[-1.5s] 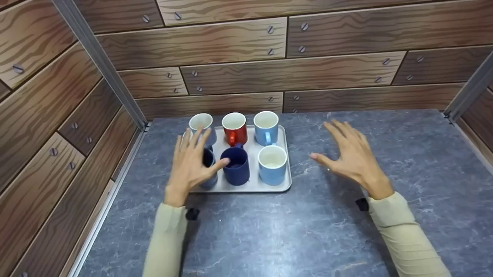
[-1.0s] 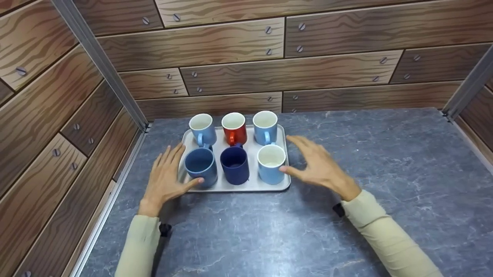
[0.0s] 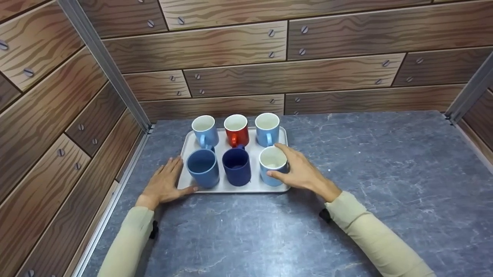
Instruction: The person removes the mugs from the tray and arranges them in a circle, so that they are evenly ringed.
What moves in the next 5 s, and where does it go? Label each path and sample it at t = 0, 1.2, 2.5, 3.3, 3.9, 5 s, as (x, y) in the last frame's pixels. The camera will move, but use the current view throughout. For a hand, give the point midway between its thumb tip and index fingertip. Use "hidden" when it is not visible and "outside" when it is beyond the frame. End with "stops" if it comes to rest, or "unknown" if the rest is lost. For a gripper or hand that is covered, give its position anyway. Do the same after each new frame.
light blue mug with white interior: (273, 165) (319, 140) (361, 139) stops
right hand: (278, 161) (325, 138) (367, 135) (349, 124) (281, 146) (239, 165)

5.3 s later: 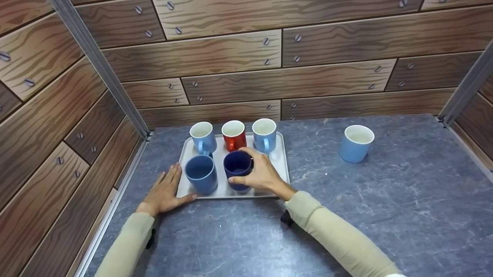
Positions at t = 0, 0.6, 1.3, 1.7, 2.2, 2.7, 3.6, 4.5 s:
dark navy mug: (238, 169) (272, 169) (339, 173) (370, 168) (382, 161) (383, 157) stops
right hand: (241, 169) (273, 167) (340, 170) (372, 165) (384, 157) (385, 152) (385, 147) (272, 151)

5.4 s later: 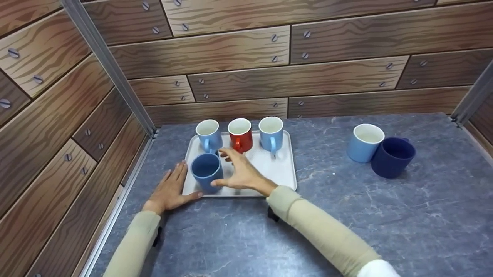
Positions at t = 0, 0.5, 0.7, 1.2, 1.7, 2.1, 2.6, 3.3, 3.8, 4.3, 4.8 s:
large slate blue mug: (207, 172) (206, 171) (207, 171) (211, 170) (234, 168) (259, 172) (285, 176) (315, 182) (347, 185) (376, 184) (392, 181)
right hand: (223, 170) (215, 172) (214, 172) (218, 171) (239, 172) (263, 175) (287, 179) (317, 183) (348, 186) (377, 183) (395, 180)

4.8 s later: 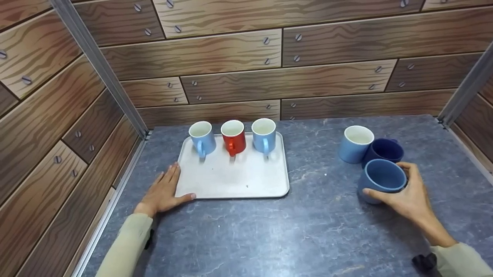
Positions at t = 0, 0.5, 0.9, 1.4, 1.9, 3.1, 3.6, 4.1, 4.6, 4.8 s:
light blue mug with white interior: (263, 135) (263, 135) (263, 135) (263, 135) (263, 135) (263, 135) (264, 135) (266, 135) (280, 133) (289, 135)
right hand: (384, 180) (390, 177) (391, 177) (394, 169) (348, 155) (269, 149) (271, 148) (275, 147) (291, 148) (299, 149)

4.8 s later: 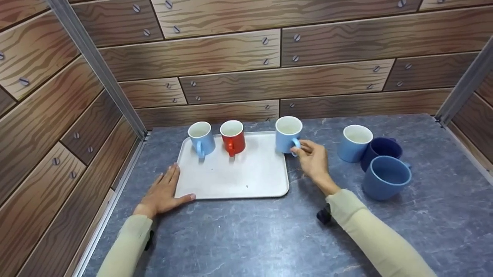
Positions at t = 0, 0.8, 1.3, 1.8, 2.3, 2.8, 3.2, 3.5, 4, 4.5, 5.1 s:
light blue mug with white interior: (288, 135) (316, 145) (325, 147) (327, 149) (330, 149) stops
right hand: (299, 149) (323, 159) (331, 161) (335, 163) (346, 163) (351, 164) (350, 159) (341, 152) (288, 145) (245, 146) (236, 151)

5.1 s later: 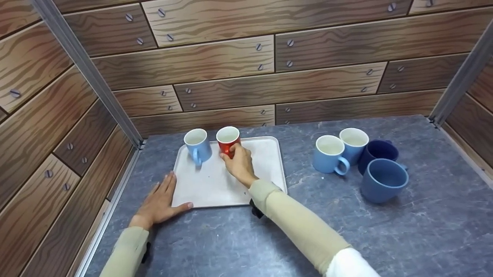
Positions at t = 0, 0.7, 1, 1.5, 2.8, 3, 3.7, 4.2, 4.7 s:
red mug with white interior: (229, 142) (228, 142) (230, 144) (239, 150) (307, 165) (312, 170) (324, 175) stops
right hand: (233, 157) (238, 157) (241, 157) (253, 165) (324, 181) (329, 186) (342, 190) (348, 187) (356, 180)

